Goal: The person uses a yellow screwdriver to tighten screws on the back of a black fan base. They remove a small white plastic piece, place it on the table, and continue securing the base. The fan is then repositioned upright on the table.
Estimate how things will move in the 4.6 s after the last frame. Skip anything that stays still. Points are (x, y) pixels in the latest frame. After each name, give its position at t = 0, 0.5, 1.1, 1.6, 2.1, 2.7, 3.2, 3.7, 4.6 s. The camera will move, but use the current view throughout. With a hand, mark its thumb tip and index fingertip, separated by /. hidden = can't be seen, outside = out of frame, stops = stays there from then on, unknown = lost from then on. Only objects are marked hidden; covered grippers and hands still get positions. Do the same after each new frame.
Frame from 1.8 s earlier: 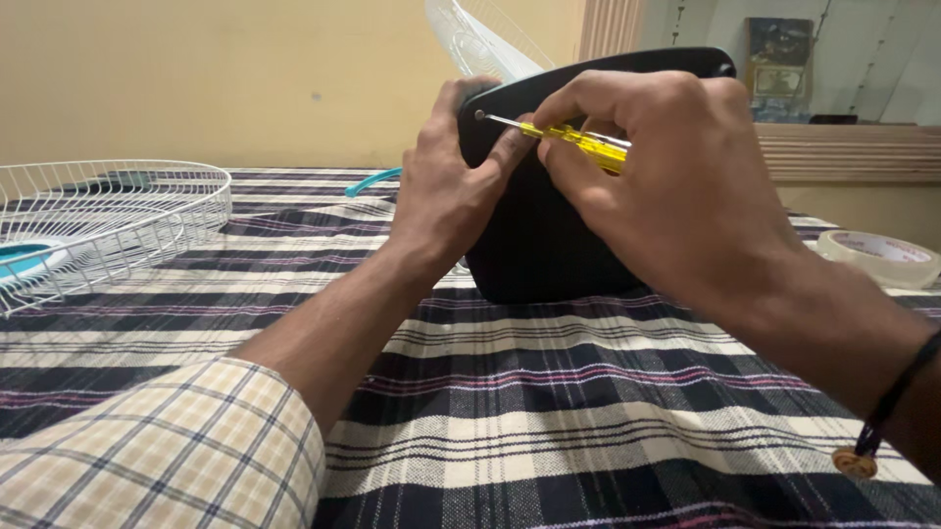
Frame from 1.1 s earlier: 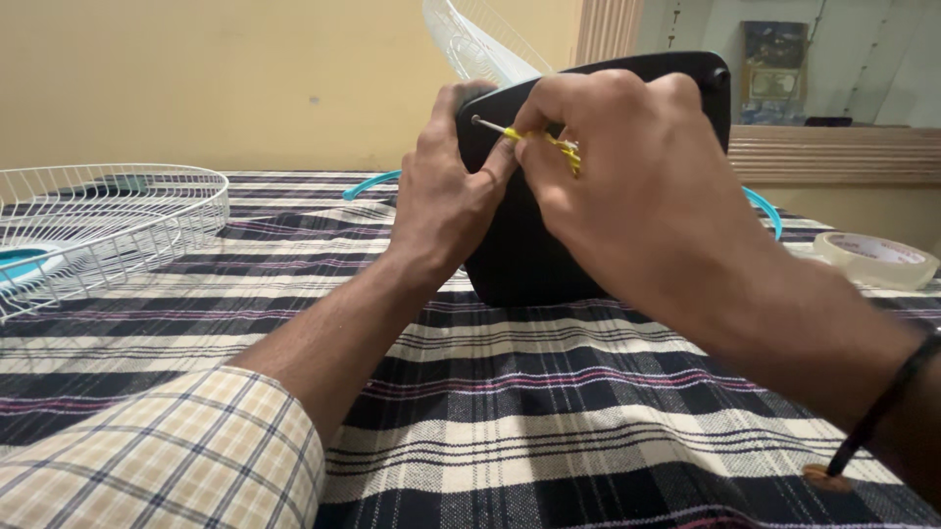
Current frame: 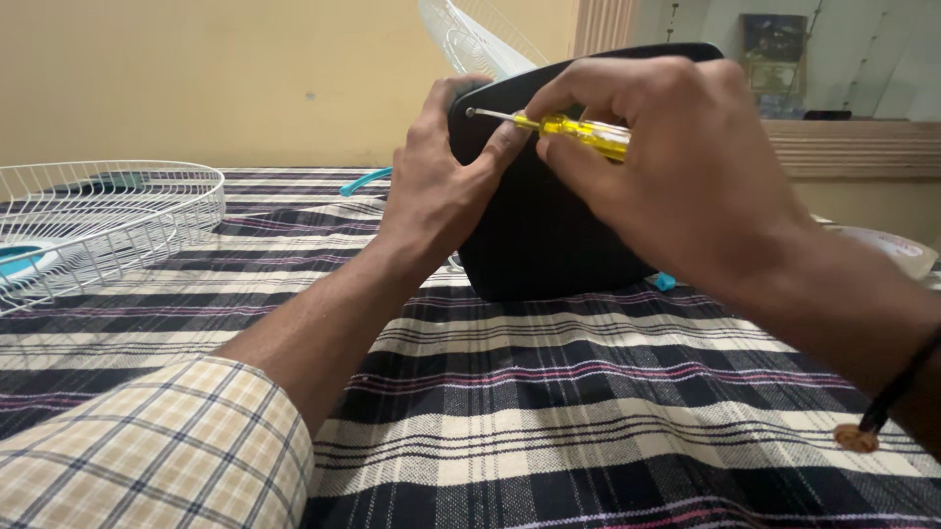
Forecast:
yellow screwdriver: (565, 128) (559, 129) (550, 116) (534, 160) (598, 81) (574, 127) (570, 127) (553, 116) (600, 111)
table fan with black base: (562, 198) (559, 199) (556, 202) (536, 203) (575, 182) (576, 188) (577, 187) (557, 192) (576, 182)
left hand: (521, 126)/(484, 82) (516, 132)/(482, 86) (520, 126)/(480, 83) (526, 125)/(477, 87) (525, 126)/(477, 80) (511, 130)/(472, 98) (515, 131)/(473, 106) (524, 128)/(474, 96) (522, 131)/(476, 107)
right hand: (546, 137)/(533, 108) (542, 139)/(529, 113) (529, 122)/(512, 104) (562, 141)/(531, 155) (612, 77)/(604, 66) (565, 139)/(560, 105) (563, 136)/(550, 107) (536, 126)/(539, 117) (647, 97)/(624, 128)

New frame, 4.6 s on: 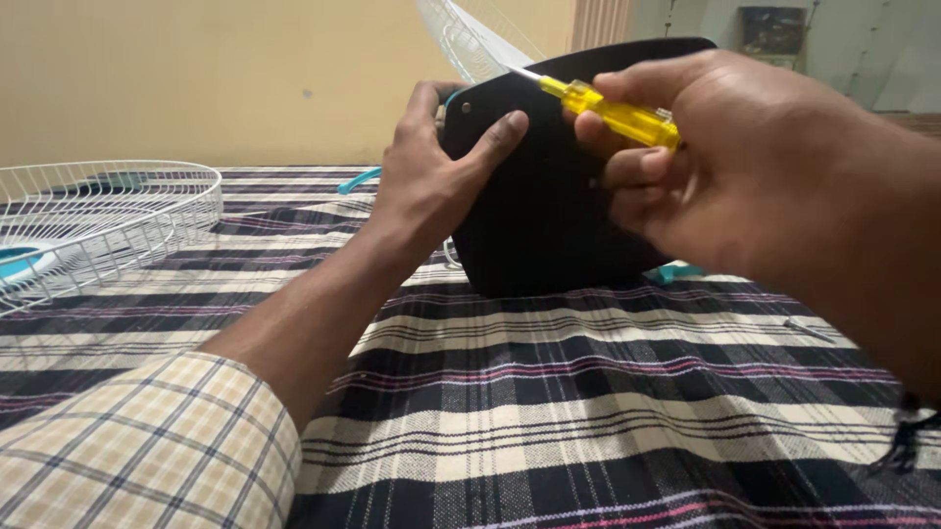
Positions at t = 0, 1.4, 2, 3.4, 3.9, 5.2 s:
yellow screwdriver: (597, 104) (541, 134) (532, 135) (542, 152) (557, 110) (570, 130)
table fan with black base: (573, 176) (537, 194) (530, 186) (527, 187) (563, 167) (548, 185)
left hand: (518, 125)/(472, 102) (500, 126)/(468, 78) (503, 124)/(467, 80) (513, 121)/(478, 87) (509, 111)/(460, 81) (517, 129)/(471, 81)
right hand: (644, 89)/(621, 121) (543, 143)/(533, 111) (541, 133)/(517, 127) (570, 135)/(517, 151) (567, 115)/(551, 130) (558, 141)/(570, 121)

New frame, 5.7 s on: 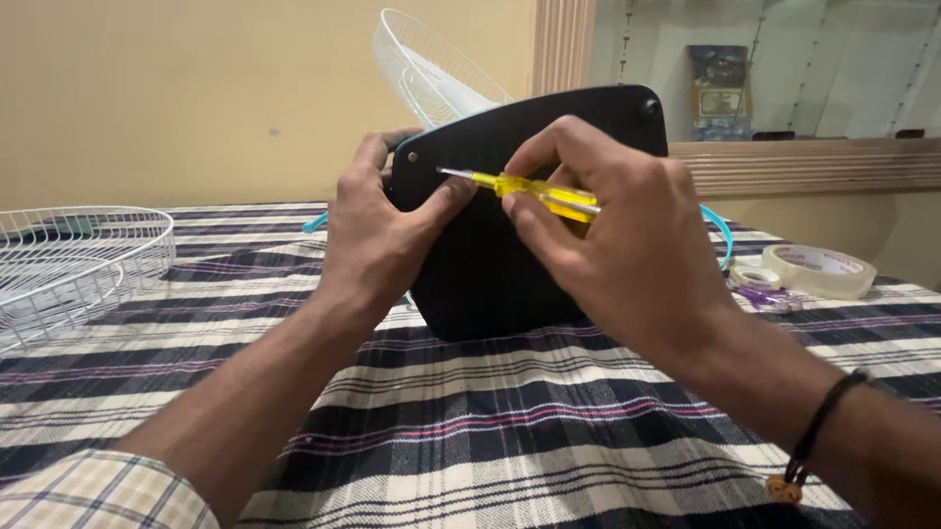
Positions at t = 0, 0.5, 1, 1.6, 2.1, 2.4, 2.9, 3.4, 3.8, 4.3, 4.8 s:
yellow screwdriver: (523, 188) (522, 190) (507, 185) (511, 173) (504, 161) (505, 171) (498, 194) (540, 149) (512, 194) (507, 185) (485, 184)
table fan with black base: (507, 232) (511, 236) (519, 239) (521, 232) (521, 228) (505, 233) (503, 231) (532, 215) (511, 234) (509, 235) (501, 234)
left hand: (472, 186)/(423, 140) (476, 185)/(428, 131) (485, 186)/(433, 120) (486, 189)/(433, 121) (490, 179)/(433, 122) (486, 178)/(437, 125) (476, 189)/(437, 128) (485, 180)/(421, 115) (483, 180)/(426, 124) stops
right hand: (510, 196)/(520, 175) (513, 187)/(513, 175) (495, 194)/(492, 170) (499, 182)/(489, 155) (498, 169)/(488, 143) (487, 166)/(488, 161) (541, 191)/(527, 204) (542, 155)/(532, 154) (509, 204)/(509, 177) (493, 196)/(480, 156) (496, 190)/(480, 182)

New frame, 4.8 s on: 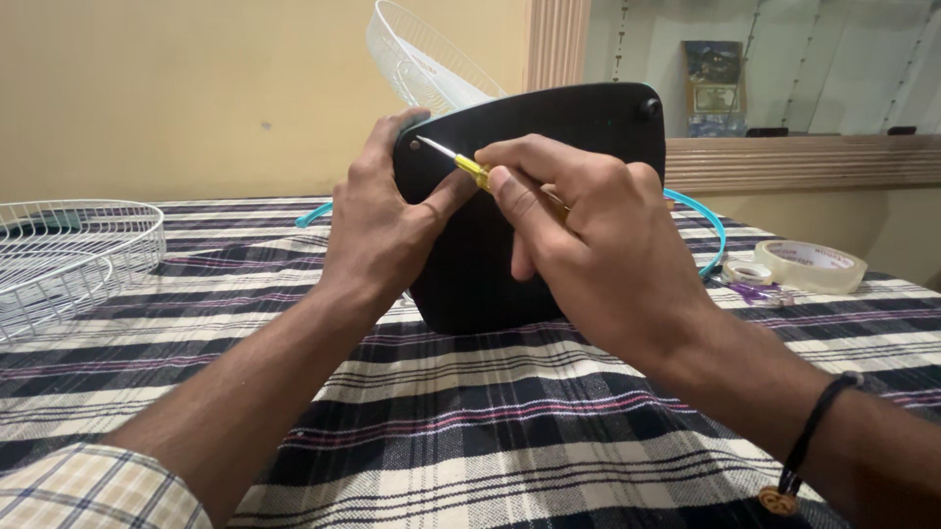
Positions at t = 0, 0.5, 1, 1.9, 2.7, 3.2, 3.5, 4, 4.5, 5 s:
yellow screwdriver: (485, 176) (481, 181) (468, 169) (558, 148) (509, 164) (508, 154) (501, 150) (488, 183) (529, 125) (511, 159)
table fan with black base: (500, 228) (500, 226) (489, 233) (529, 215) (518, 216) (521, 215) (520, 218) (508, 219) (529, 208) (521, 217)
left hand: (481, 178)/(424, 117) (477, 177)/(423, 116) (482, 170)/(434, 114) (483, 178)/(432, 115) (467, 162)/(430, 111) (471, 160)/(433, 117) stops
right hand: (496, 182)/(479, 174) (496, 172)/(473, 178) (482, 157)/(476, 175) (573, 127)/(534, 156) (498, 172)/(501, 146) (491, 158)/(495, 136) (487, 144)/(491, 138) (505, 166)/(501, 196) (549, 122)/(547, 137) (501, 174)/(495, 138)

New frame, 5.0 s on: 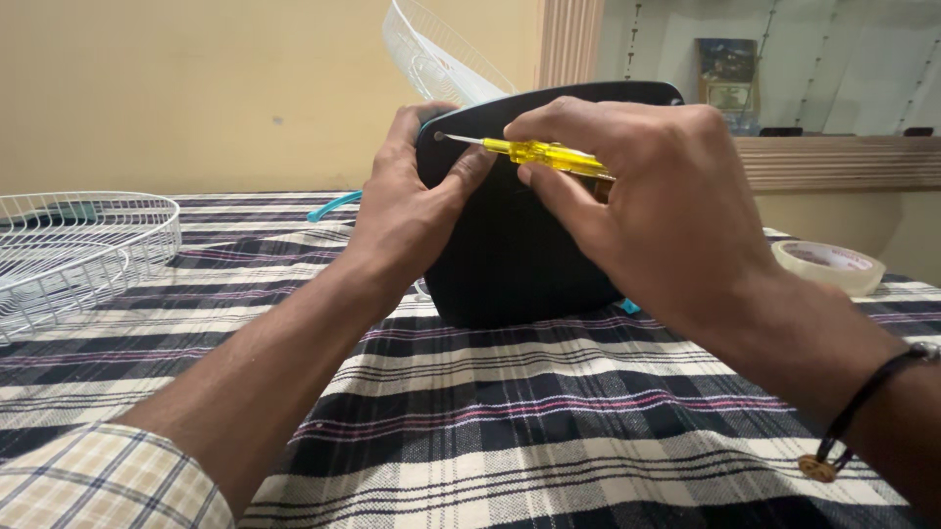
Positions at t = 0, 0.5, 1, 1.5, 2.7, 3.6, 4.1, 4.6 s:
yellow screwdriver: (532, 153) (533, 156) (527, 172) (520, 180) (508, 174) (754, 209) (733, 275) (716, 310)
table fan with black base: (538, 213) (536, 214) (535, 217) (531, 221) (504, 218) (536, 203) stops
left hand: (491, 150)/(457, 116) (492, 154)/(456, 117) (494, 153)/(457, 116) (492, 156)/(456, 117) (477, 161)/(453, 102) (500, 128)/(493, 95) (583, 319)/(579, 321) (582, 332)/(576, 328)
right hand: (522, 167)/(516, 131) (519, 160)/(515, 134) (516, 168)/(515, 162) (510, 178)/(510, 168) (530, 152)/(479, 173) (750, 221)/(751, 223) (715, 272)/(717, 271) (691, 289)/(701, 298)

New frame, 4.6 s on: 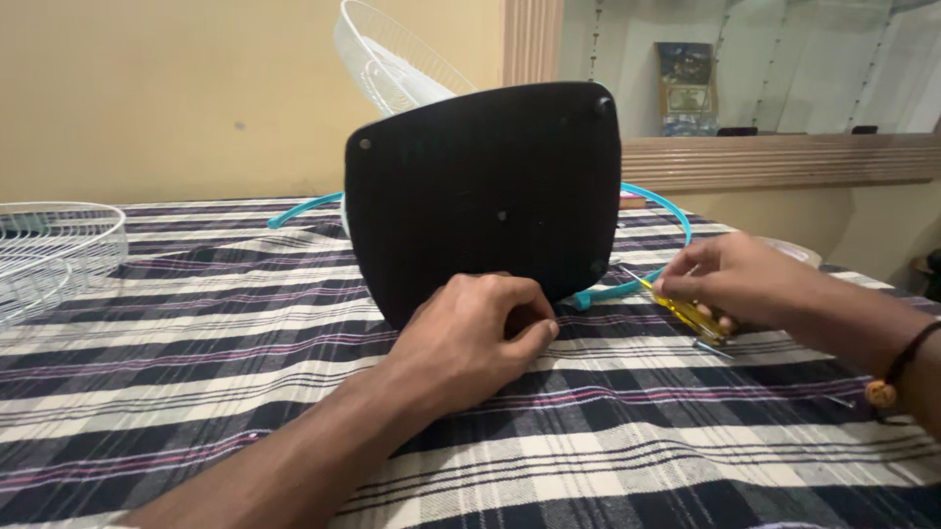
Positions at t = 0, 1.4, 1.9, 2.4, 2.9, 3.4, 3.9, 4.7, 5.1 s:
small metal screw: (841, 401) (841, 401) (841, 401) (841, 401) (840, 392) hidden hidden (683, 263) (668, 266)
left hand: (548, 332)/(543, 329) (812, 391)/(809, 386) (830, 400)/(825, 382) (790, 366)/(789, 374) (806, 387)/(816, 390) (775, 364)/(770, 370) (796, 388)/(816, 394) (666, 243)/(649, 225) (655, 254)/(624, 234)
right hand: (656, 285)/(666, 293) (750, 252)/(738, 263) (783, 264)/(771, 272) (781, 257)/(768, 268) (775, 265)/(761, 274) (767, 265)/(757, 279) (771, 265)/(760, 276) (721, 261)/(703, 244) (679, 262)/(655, 264)

